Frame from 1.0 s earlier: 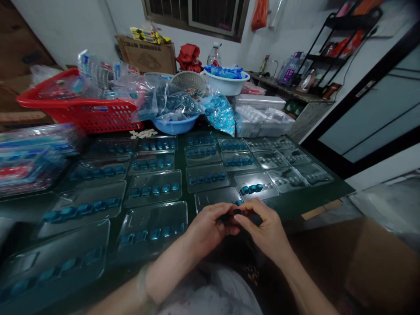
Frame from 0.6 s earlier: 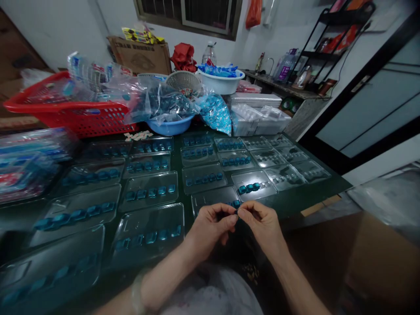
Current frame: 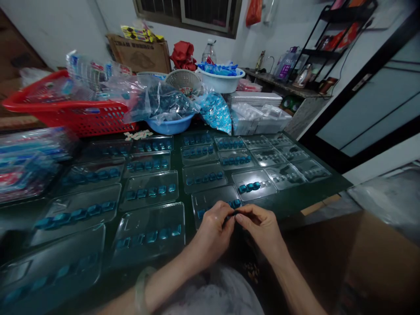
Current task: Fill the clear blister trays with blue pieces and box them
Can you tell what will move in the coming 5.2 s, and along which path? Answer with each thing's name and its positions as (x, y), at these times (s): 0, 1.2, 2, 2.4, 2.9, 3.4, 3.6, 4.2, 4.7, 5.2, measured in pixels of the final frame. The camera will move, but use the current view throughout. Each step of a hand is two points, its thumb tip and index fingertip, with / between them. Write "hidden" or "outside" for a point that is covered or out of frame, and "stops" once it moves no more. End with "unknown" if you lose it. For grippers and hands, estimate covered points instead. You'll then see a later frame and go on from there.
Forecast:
blue plastic piece: (234, 214) hidden (235, 215) (247, 219) (265, 183) stops
left hand: (233, 217)/(239, 220) (230, 221)/(236, 213) (240, 216)/(237, 214) (247, 219)/(250, 219) (226, 207)/(230, 201) (222, 200)/(227, 202) (222, 201)/(227, 203) (229, 204)/(232, 206) (221, 191)/(233, 197) (222, 192)/(236, 199)
right hand: (239, 217)/(236, 214) (239, 220)/(235, 221) (245, 225)/(238, 214) (254, 226)/(252, 221) (266, 183)/(264, 181) (263, 182)/(263, 184) (263, 184)/(262, 179) (265, 183)/(264, 184) (265, 184)/(263, 182) (236, 221)/(227, 215)

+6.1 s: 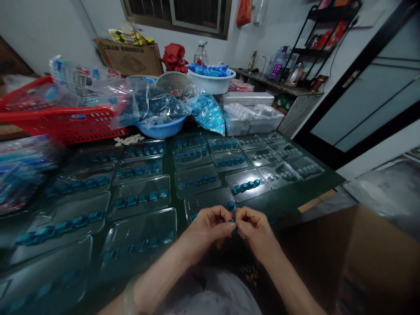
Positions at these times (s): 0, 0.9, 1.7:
blue plastic piece: (233, 221) (249, 221) (261, 181)
left hand: (235, 224)/(234, 224) (248, 214)/(249, 222) (190, 202)/(192, 198)
right hand: (237, 221)/(241, 227) (257, 226)/(252, 221) (265, 178)/(260, 180)

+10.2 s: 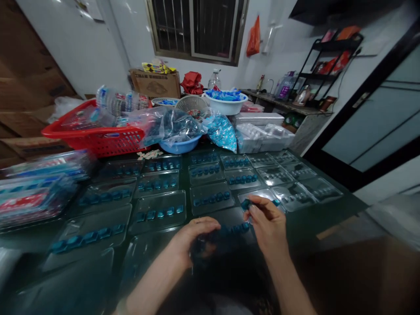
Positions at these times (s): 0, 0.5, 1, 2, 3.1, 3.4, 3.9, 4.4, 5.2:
handful of blue pieces: hidden (205, 234) (209, 229) (206, 230) (222, 230) (226, 234) (220, 225) (221, 228) (222, 232)
blue plastic piece: (246, 205) (283, 207) (309, 193) (285, 196) stops
blue plastic piece: hidden hidden hidden hidden (239, 219) (247, 214) (296, 189) (291, 196) (288, 197)
right hand: (252, 207)/(253, 200) (288, 213)/(285, 204) (312, 197)/(310, 194) (288, 196)/(285, 197) (243, 226)/(234, 214) (250, 218)/(247, 214) (298, 194)/(296, 190) (294, 195)/(294, 197) (291, 200)/(287, 201)

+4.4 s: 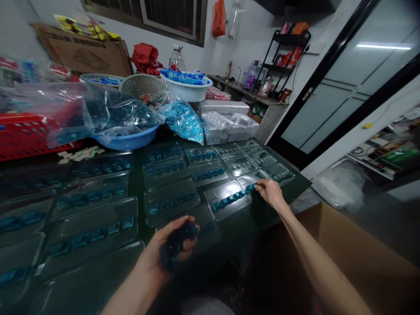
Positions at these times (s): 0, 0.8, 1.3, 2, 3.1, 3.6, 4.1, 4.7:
handful of blue pieces: (177, 244) (177, 250) (182, 248) (189, 246) (192, 258) (190, 263) (188, 260) (188, 269)
blue plastic piece: hidden hidden hidden (199, 243) (202, 229) (200, 234) (197, 233) (198, 244)
left hand: (187, 219)/(191, 219) (186, 224)/(191, 224) (192, 224)/(196, 224) (191, 219)/(200, 222) (205, 233)/(203, 235) (203, 236)/(204, 240) (200, 233)/(198, 231) (203, 242)/(204, 245)
right hand: (257, 186)/(257, 187) (254, 191)/(251, 192) (252, 190)/(255, 193) (205, 247)/(200, 232) (210, 232)/(205, 220) (207, 228)/(206, 236) (207, 228)/(206, 237) (206, 244)/(203, 238)

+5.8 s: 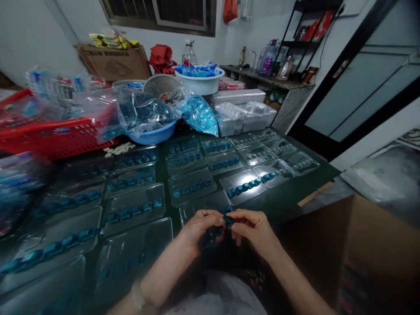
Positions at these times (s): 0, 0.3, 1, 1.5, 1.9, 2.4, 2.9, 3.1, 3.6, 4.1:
handful of blue pieces: (211, 236) (220, 236) (202, 222) (203, 222) (204, 215) (211, 219) (200, 223) (200, 225) (206, 225) (204, 224)
blue plastic piece: (228, 221) (234, 218) (279, 169) (275, 173) (275, 172) (268, 173) stops
left hand: (224, 222)/(224, 223) (234, 223)/(231, 223) (213, 204)/(214, 211) (214, 204)/(216, 210) (212, 196)/(216, 201) (215, 197)/(218, 198) (208, 204)/(214, 207) (204, 220)/(206, 203) (211, 201)/(217, 209) (206, 198)/(211, 202)
right hand: (234, 226)/(228, 216) (237, 219)/(234, 213) (279, 167)/(280, 167) (276, 170)/(276, 172) (279, 172)/(276, 172) (221, 204)/(211, 198) (223, 207)/(211, 207) (220, 206)/(215, 207) (220, 201)/(221, 204) (211, 204)/(212, 205)

